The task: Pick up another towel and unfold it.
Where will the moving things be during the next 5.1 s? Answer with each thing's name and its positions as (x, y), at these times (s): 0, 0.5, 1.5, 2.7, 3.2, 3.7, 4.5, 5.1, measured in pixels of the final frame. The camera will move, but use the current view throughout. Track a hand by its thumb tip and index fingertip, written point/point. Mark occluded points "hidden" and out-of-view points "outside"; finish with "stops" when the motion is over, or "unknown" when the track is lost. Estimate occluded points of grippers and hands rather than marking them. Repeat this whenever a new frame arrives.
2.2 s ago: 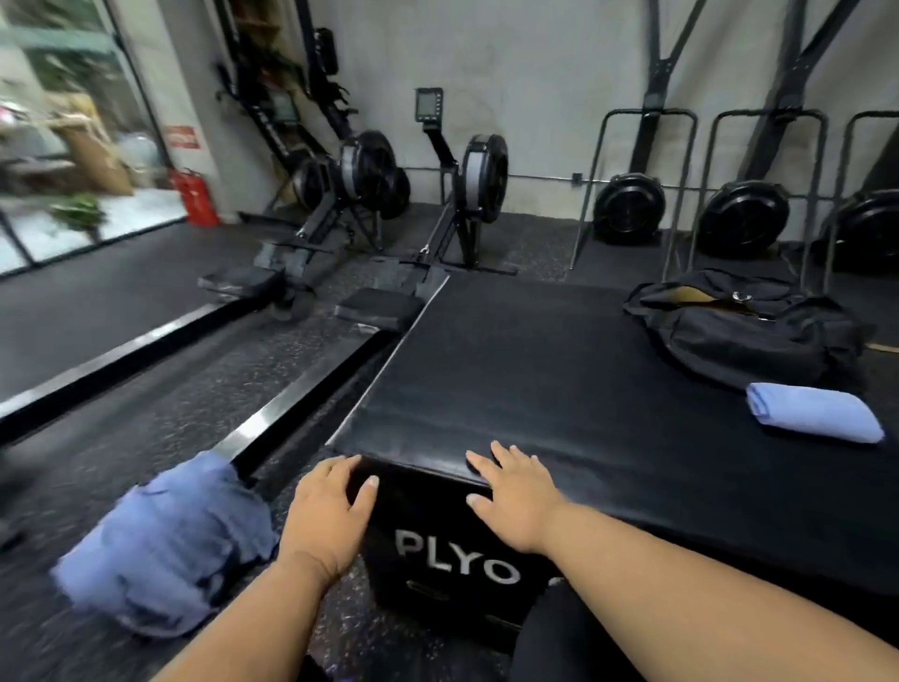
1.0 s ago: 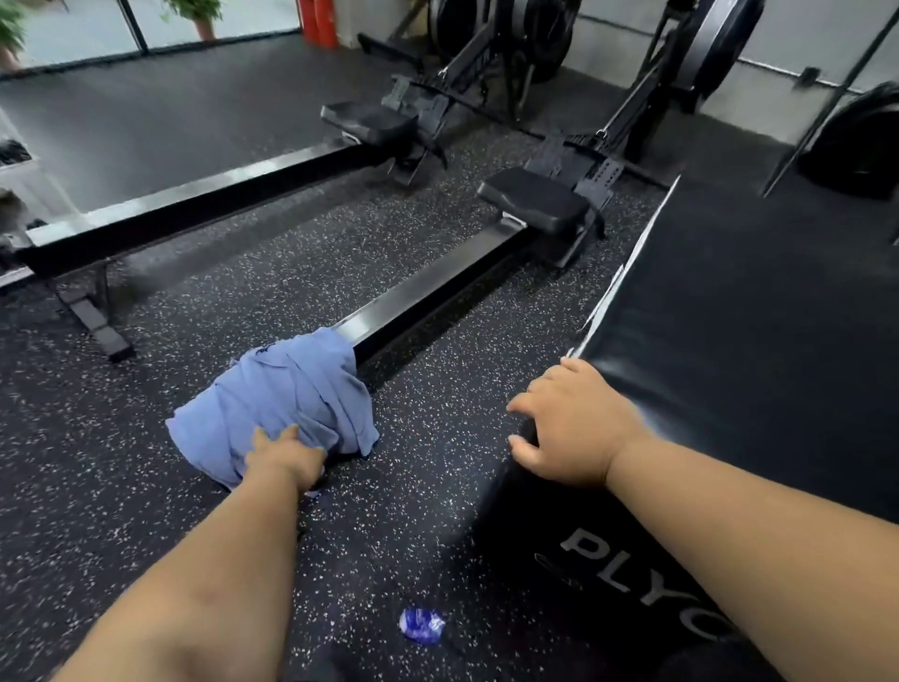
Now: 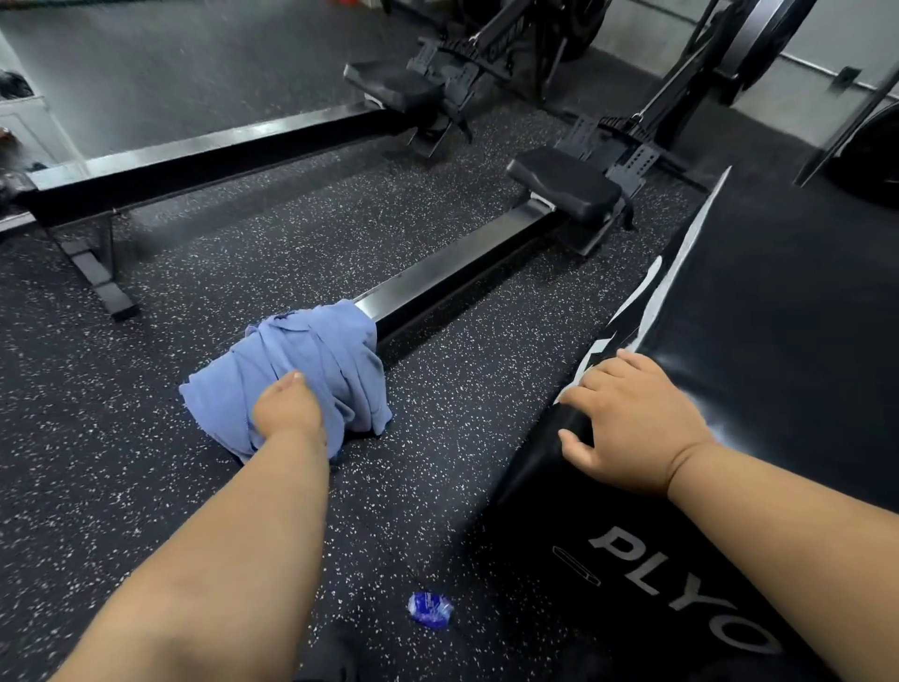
light blue towel: (306, 368) (314, 362) (500, 452) outside outside outside outside outside
left hand: (299, 375)/(304, 377) (280, 329)/(266, 325) (718, 269)/(790, 267) unknown
right hand: (559, 435)/(573, 415) (560, 439)/(578, 419) (577, 633)/(612, 390) outside outside unknown

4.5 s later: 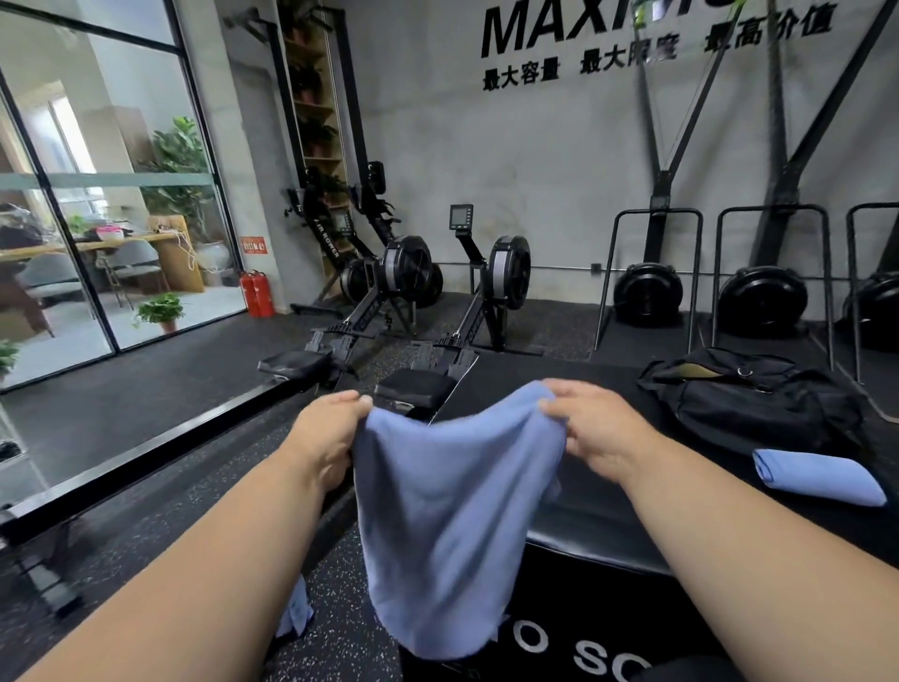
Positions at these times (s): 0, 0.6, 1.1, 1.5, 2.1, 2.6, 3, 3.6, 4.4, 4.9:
light blue towel: (452, 513) (458, 547) (473, 520) (469, 523) (485, 540) (486, 538) (485, 527) (501, 519) (397, 532) (493, 499)
left hand: (373, 398)/(368, 393) (376, 450)/(354, 411) (385, 428)/(370, 416) (395, 421)/(391, 430) (387, 456)/(385, 446) (374, 464)/(385, 457) (371, 440)/(378, 431) (389, 421)/(394, 430) (444, 393)/(443, 374) (424, 351)/(428, 319)
right hand: (536, 410)/(531, 392) (535, 402)/(533, 384) (559, 419)/(551, 410) (573, 431)/(569, 437) (565, 437)/(566, 411) (586, 428)/(570, 402) (581, 415)/(579, 389) (598, 404)/(599, 386) (541, 500)/(539, 475) (518, 511)/(526, 506)

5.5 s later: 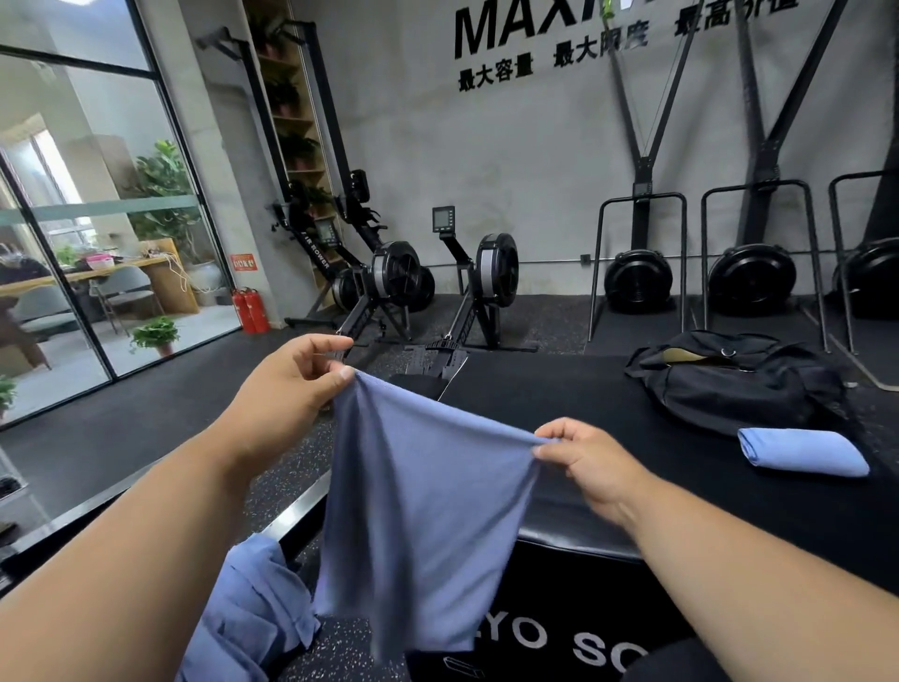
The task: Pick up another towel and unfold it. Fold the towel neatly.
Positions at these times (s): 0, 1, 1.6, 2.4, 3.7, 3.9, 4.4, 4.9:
light blue towel: (419, 513) (559, 448) (566, 425) (578, 336) (574, 503) (574, 511) (580, 506) (582, 513)
left hand: (350, 368)/(355, 346) (436, 341)/(440, 334) (439, 320)/(444, 311) (460, 303)/(463, 297) (501, 430)/(490, 431) (505, 424)/(500, 424) (512, 420)/(516, 426) (523, 424)/(519, 417)
right hand: (534, 457)/(535, 444) (656, 345)/(659, 340) (672, 330)/(688, 330) (667, 285)/(670, 283) (623, 437)/(639, 453) (616, 425)/(627, 435) (641, 418)/(645, 428) (641, 423)/(644, 423)

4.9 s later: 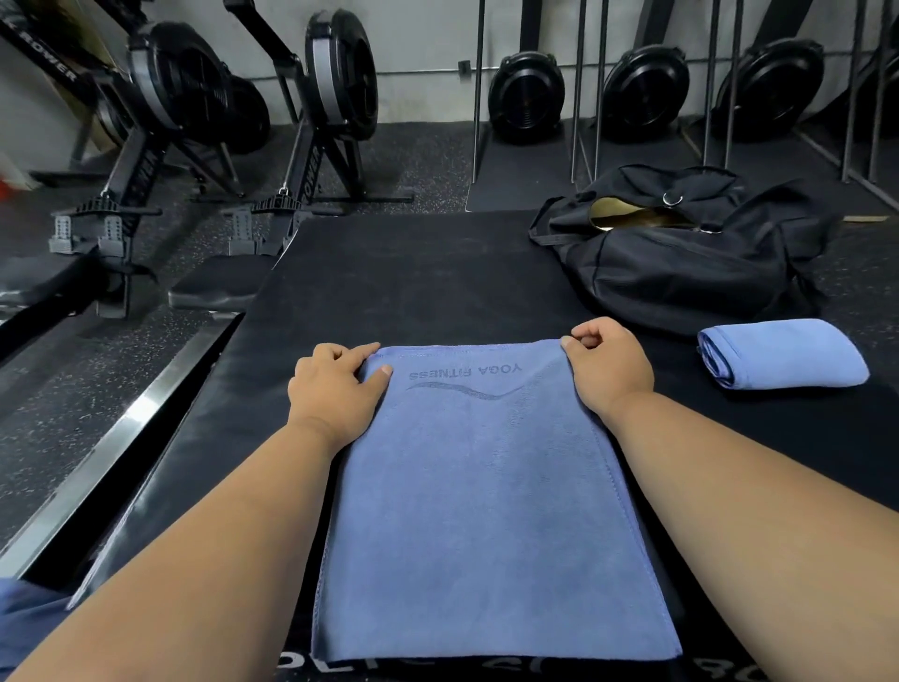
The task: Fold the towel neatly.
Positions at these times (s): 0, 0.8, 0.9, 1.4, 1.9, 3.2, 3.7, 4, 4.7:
light blue towel: (486, 495) (487, 494) (487, 492) (483, 495) (459, 538) hidden hidden hidden hidden
left hand: (384, 363)/(378, 347) (382, 355)/(353, 373) (383, 355)/(353, 373) (379, 354)/(373, 352) (285, 391)/(293, 421) unknown
right hand: (569, 337)/(572, 335) (567, 339)/(559, 343) (570, 336)/(561, 339) (573, 345)/(563, 330) (578, 405)/(570, 380) unknown

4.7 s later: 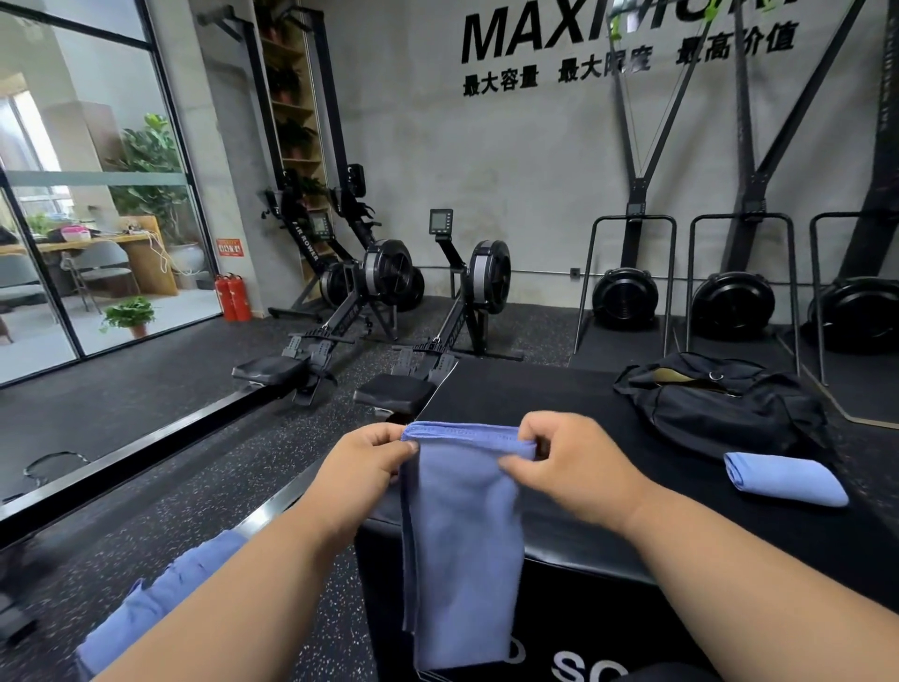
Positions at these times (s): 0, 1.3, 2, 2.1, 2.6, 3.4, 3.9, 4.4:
light blue towel: (464, 541) (510, 509) (565, 314) (542, 343) (557, 493) (559, 502) stops
left hand: (421, 449)/(428, 450) (486, 436)/(498, 447) (512, 278)/(525, 279) (502, 336)/(517, 340) (494, 484)/(489, 487) (503, 495)/(500, 486) stops
right hand: (504, 464)/(537, 462) (542, 468)/(564, 477) (578, 289)/(594, 292) (558, 360)/(573, 361) (593, 481)/(591, 481) (613, 449)/(625, 447) (590, 435)/(598, 439) (586, 429)/(594, 439)

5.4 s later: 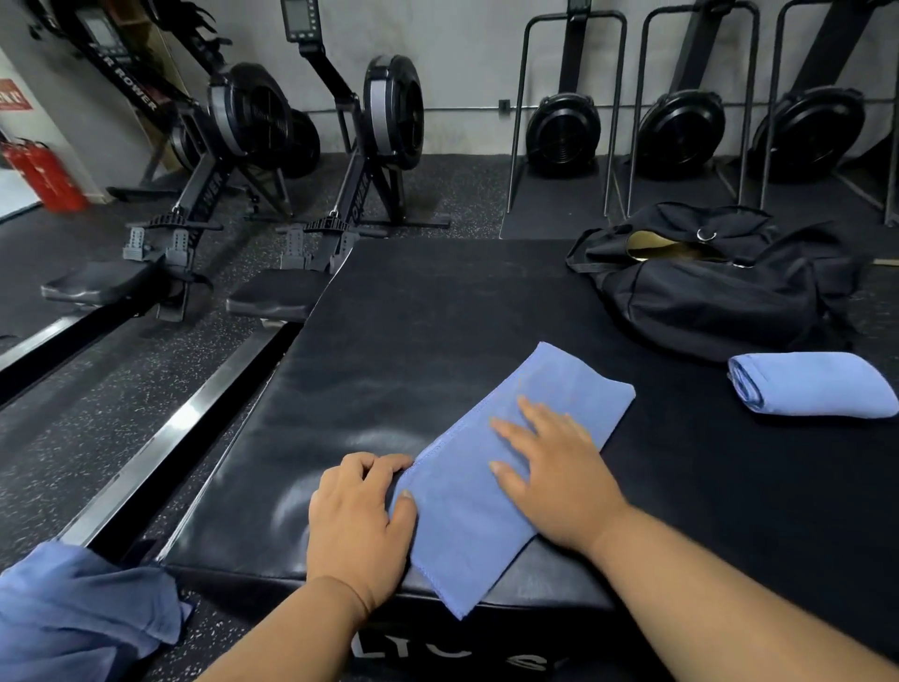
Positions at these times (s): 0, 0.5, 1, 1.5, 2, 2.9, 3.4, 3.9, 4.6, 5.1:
light blue towel: (492, 467) (509, 473) (506, 486) (511, 479) (523, 484) (526, 510) (525, 507) (526, 516) (506, 554) (508, 545)
left hand: (402, 492)/(410, 465) (445, 531)/(404, 455) (439, 622)/(414, 516) (434, 613)/(419, 512) (425, 574)/(438, 555) (472, 522)/(452, 542) (483, 625)/(493, 553) (472, 592)/(491, 580) (451, 553)/(441, 529) (424, 597)/(476, 535)
right hand: (497, 460)/(493, 416) (480, 571)/(490, 465) (485, 623)/(486, 509) (485, 571)/(467, 535) (527, 579)/(502, 555) (594, 570)/(607, 623) (592, 584)/(576, 571) (595, 621)/(556, 554) (577, 573)/(578, 539) (550, 637)/(554, 538)

